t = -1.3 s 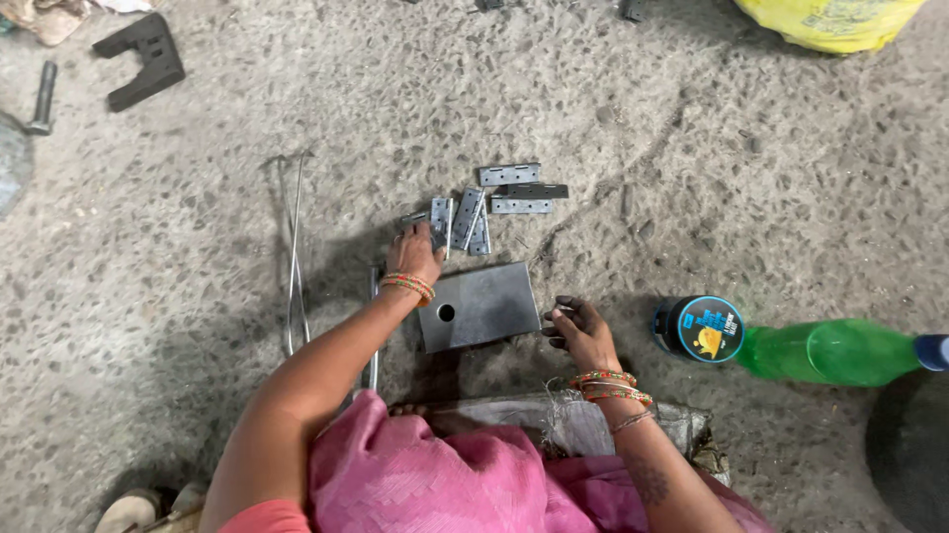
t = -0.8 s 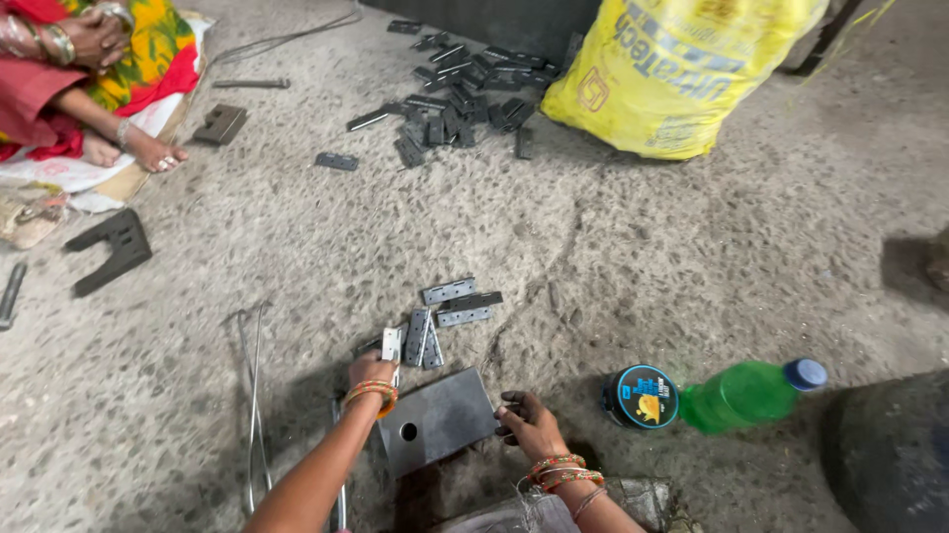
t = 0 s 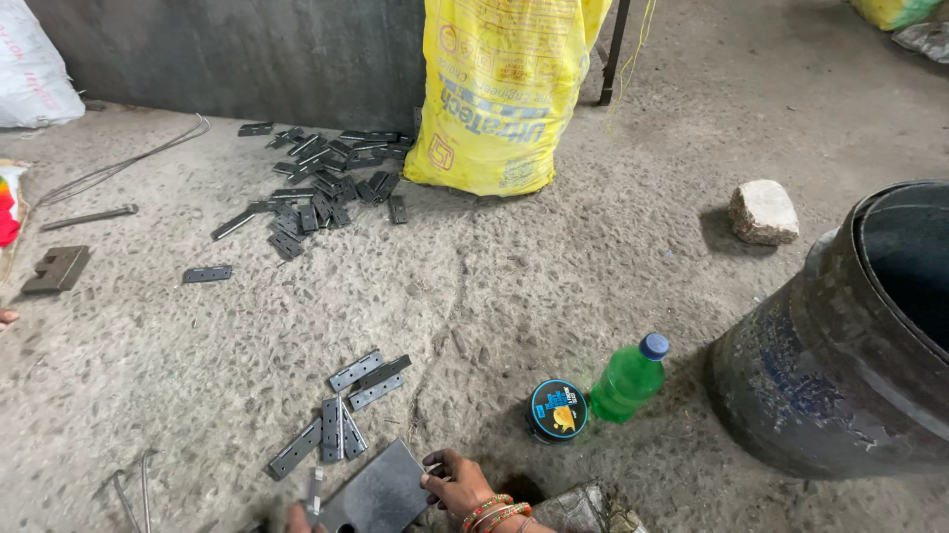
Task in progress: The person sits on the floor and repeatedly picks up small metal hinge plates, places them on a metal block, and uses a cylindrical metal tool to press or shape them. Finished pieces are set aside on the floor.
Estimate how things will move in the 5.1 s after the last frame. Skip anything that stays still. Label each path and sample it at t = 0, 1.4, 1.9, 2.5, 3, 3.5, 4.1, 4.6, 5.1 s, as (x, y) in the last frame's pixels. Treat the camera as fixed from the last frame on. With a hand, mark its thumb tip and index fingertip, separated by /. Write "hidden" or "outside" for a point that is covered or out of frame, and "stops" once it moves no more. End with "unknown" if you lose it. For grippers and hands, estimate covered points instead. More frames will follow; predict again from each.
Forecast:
steel butt hinge: (316, 490) (412, 500) (424, 509) (428, 506) (464, 480) (462, 472) (454, 467) (451, 469) (457, 489)
steel butt hinge: (332, 429) (332, 429) (332, 429) (332, 429) (335, 418) (326, 439) (303, 480) (318, 493) (414, 480)
left hand: (314, 477)/(294, 477) (402, 527)/(393, 515) (409, 522)/(399, 515) (395, 499)/(401, 498) (356, 434)/(326, 418) (346, 446)/(341, 445) (319, 506)/(301, 500) (332, 505)/(312, 501) (402, 505)/(387, 490)
right hand: (426, 479)/(428, 464) (409, 506)/(409, 491) (430, 500)/(425, 496) (432, 491)/(433, 489) (456, 465)/(457, 461) (452, 451)/(452, 455) (441, 458)/(434, 445) (435, 458)/(429, 447) (425, 468)/(422, 477)

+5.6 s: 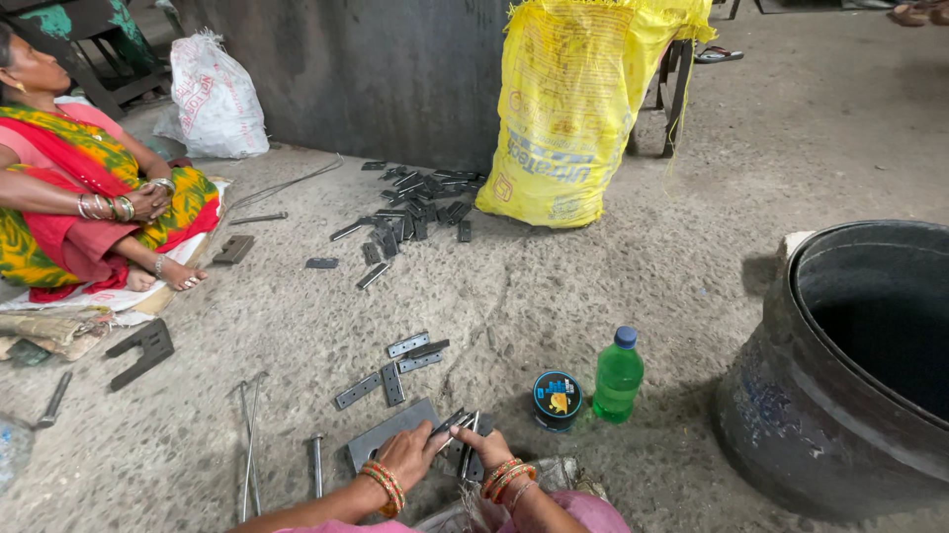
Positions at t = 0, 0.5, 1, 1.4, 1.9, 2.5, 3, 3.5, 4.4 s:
steel butt hinge: (473, 449) (480, 448) (479, 471) (475, 483) (463, 468) (448, 440) (436, 442) stops
steel butt hinge: (446, 426) (449, 436) (443, 471) (435, 489) (442, 469) (439, 443) (425, 445) stops
long steel bolt: (317, 469) (317, 469) (317, 469) (317, 469) (317, 469) (323, 494) (301, 490) (390, 433) (403, 443)
left hand: (446, 439)/(427, 437) (444, 451)/(432, 444) (443, 484)/(438, 482) (435, 507)/(444, 505) (458, 528)/(446, 487) outside/(331, 519) (326, 500)/(320, 515) (390, 472)/(384, 469) (401, 478)/(398, 471)
right hand: (453, 428)/(454, 429) (456, 441)/(458, 437) (462, 475)/(459, 464) (461, 491)/(454, 476) (463, 447)/(450, 456) (431, 450)/(428, 429) (416, 455)/(411, 438) stops

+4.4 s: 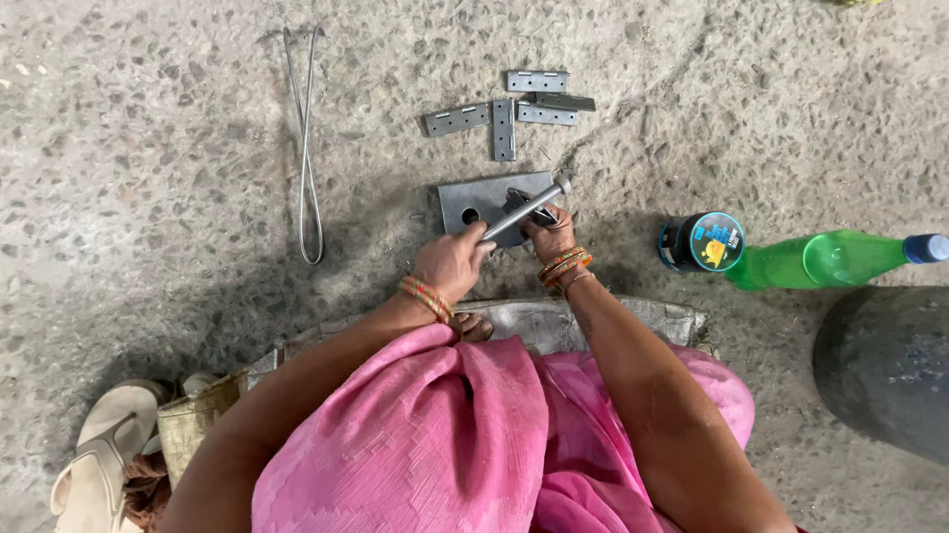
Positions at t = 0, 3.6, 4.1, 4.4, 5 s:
steel butt hinge: (503, 130) (497, 197) (533, 227) (532, 239) (526, 246)
long steel bolt: (519, 213) (427, 248) stops
left hand: (490, 240)/(484, 228) (496, 214)/(484, 197) (515, 251)/(505, 232) (514, 245)/(504, 233) (508, 260)/(514, 263)

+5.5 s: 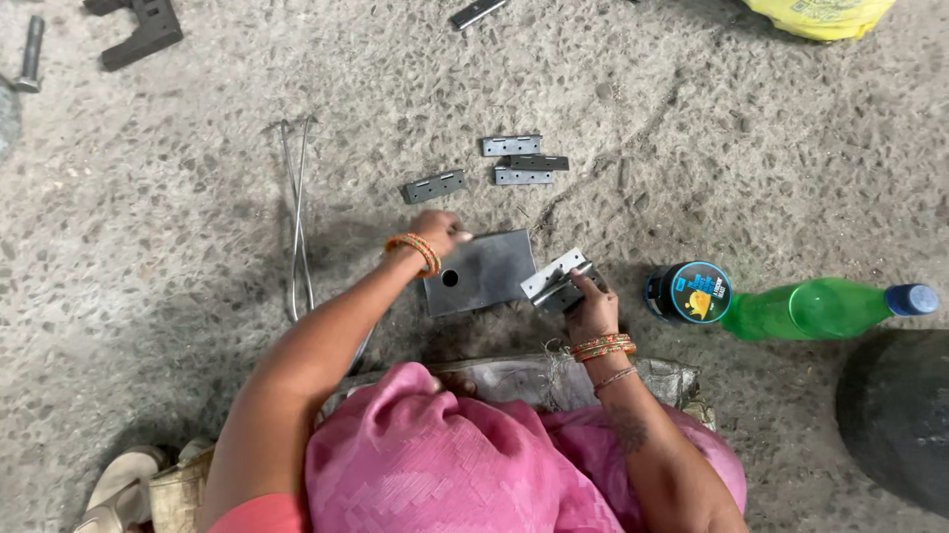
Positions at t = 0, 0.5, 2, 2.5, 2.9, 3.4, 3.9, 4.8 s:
steel butt hinge: (562, 283) (564, 303) (541, 292) (539, 295) (542, 299) (545, 292) (533, 309) (549, 284)
steel butt hinge: (433, 187) (435, 191) (523, 289) (519, 290) (512, 286) (548, 288) (545, 297) (563, 284)
dark steel butt hinge: (537, 163) (537, 163) (537, 163) (537, 163) (537, 163) (537, 163) (547, 165) (499, 207)
left hand: (475, 236)/(459, 235) (464, 177)/(467, 167) (507, 284)/(502, 287) (495, 291)/(492, 289) (484, 278)/(491, 288) (477, 230)/(470, 224) (532, 168)/(540, 158) (462, 222)/(458, 204)
right hand: (573, 270)/(575, 264) (562, 280)/(562, 280) (527, 273)/(533, 271) (527, 288)/(528, 280) (525, 287)/(524, 274) (534, 273)/(539, 262) (521, 290)/(525, 277) (544, 270)/(551, 254)

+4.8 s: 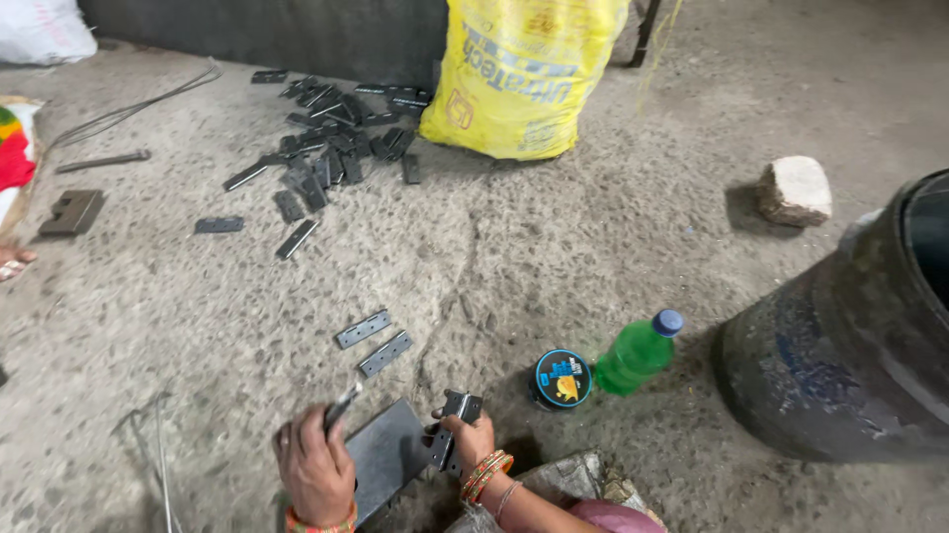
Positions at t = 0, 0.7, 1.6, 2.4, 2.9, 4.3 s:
steel butt hinge: (455, 429) (434, 448) (431, 446) (431, 452) (436, 444) hidden
steel butt hinge: (452, 431) (431, 449) (428, 447) (428, 453) (433, 445) hidden
dark steel butt hinge: (341, 406) (403, 448) (396, 448) (397, 444) (356, 418) (384, 418)
left hand: (333, 425)/(322, 411) (403, 459)/(392, 441) (391, 450)/(400, 450) (378, 451)/(389, 449) (350, 436)/(340, 428) (375, 430)/(368, 418)
right hand: (443, 420)/(445, 401) (404, 440)/(422, 438) (400, 441)/(416, 434) (406, 443)/(414, 432) (417, 427)/(419, 406) (490, 414)/(511, 359)

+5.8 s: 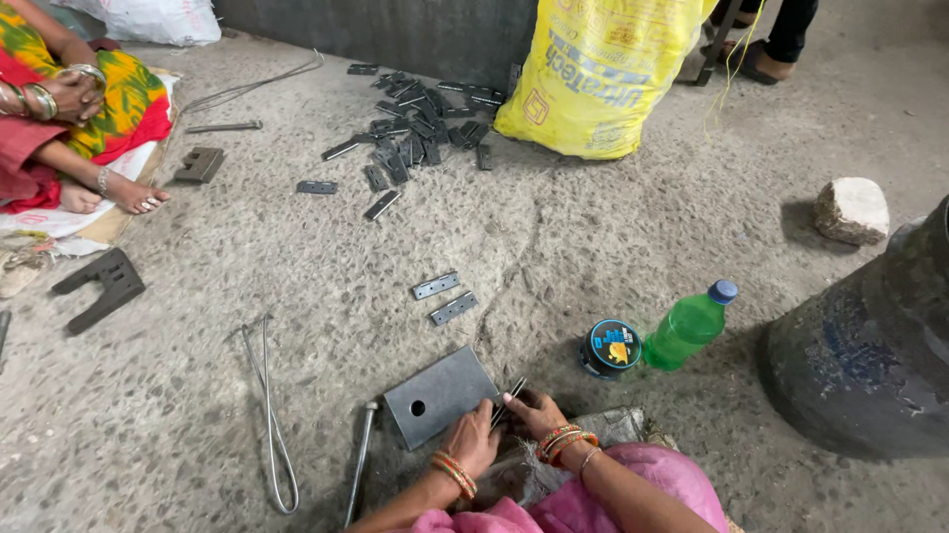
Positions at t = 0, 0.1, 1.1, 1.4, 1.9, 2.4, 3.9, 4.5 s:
dark steel butt hinge: (507, 403) (503, 396) (484, 423) (489, 430) (539, 392) hidden hidden hidden
steel butt hinge: (452, 308) (452, 308) (452, 308) (452, 308) (452, 308) (452, 308) (431, 346) (416, 396)
left hand: (500, 426)/(490, 409) (502, 410)/(488, 399) (467, 413)/(466, 405) (463, 425)/(472, 423) (471, 435)/(480, 444) (469, 439)/(475, 450) (422, 342)/(425, 346) (433, 419)/(430, 413)
right hand: (502, 392)/(500, 392) (504, 388)/(502, 384) (496, 408)/(495, 405) (497, 422)/(487, 414) (552, 384)/(552, 376) unknown

